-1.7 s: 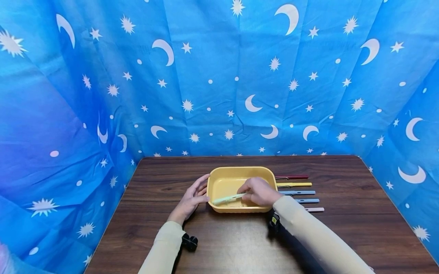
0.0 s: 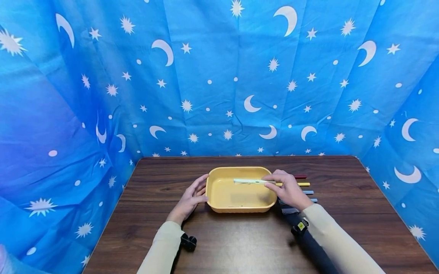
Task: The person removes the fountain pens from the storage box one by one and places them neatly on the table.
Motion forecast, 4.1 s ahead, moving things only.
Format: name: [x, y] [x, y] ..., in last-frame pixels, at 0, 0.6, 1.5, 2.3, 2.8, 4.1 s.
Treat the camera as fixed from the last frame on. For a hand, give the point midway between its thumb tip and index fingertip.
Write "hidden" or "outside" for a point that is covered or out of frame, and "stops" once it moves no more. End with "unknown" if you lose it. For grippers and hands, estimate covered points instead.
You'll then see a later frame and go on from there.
mint green fountain pen: [254, 181] [268, 183] [293, 196] [306, 211] [306, 217] [307, 219]
right hand: [252, 181] [266, 183] [291, 195] [303, 209] [304, 213] [303, 216]

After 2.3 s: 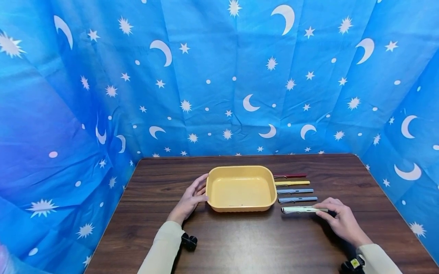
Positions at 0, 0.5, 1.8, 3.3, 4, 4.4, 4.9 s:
mint green fountain pen: [305, 209] [305, 215] [305, 217] [309, 218] stops
right hand: [302, 207] [304, 212] [303, 214] [301, 182] [261, 169] [242, 169] [229, 180]

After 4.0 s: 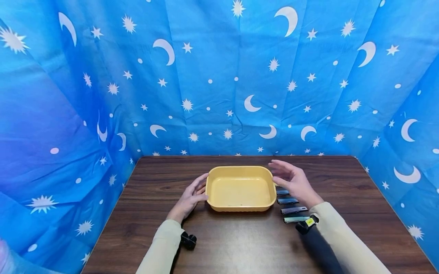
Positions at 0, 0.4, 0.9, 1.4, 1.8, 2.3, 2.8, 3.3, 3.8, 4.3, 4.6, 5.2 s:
yellow fountain pen: hidden hidden hidden hidden hidden hidden [242, 204] [244, 201] [244, 195] [241, 194] [241, 190] [247, 189]
right hand: [261, 169] [243, 169] [229, 179] [224, 191] [225, 198] [229, 200] [235, 198] [232, 199] [230, 197] [228, 194] [229, 191] [236, 188]

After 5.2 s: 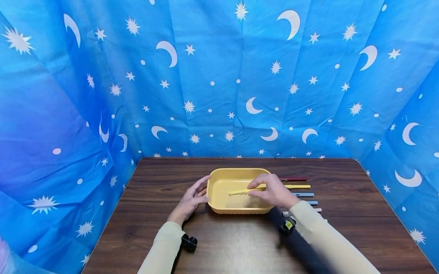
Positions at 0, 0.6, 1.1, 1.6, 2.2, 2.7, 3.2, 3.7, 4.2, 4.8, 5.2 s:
mint green fountain pen: [325, 221] [325, 221] [325, 221] [325, 221] [325, 221] [325, 221] [308, 221] stops
yellow fountain pen: [248, 191] [271, 191] [299, 200] [310, 215] [309, 229] stops
right hand: [237, 190] [260, 191] [287, 199] [297, 213] [297, 227] [297, 232] [296, 230] [297, 230] [297, 230] [297, 224] [298, 224]

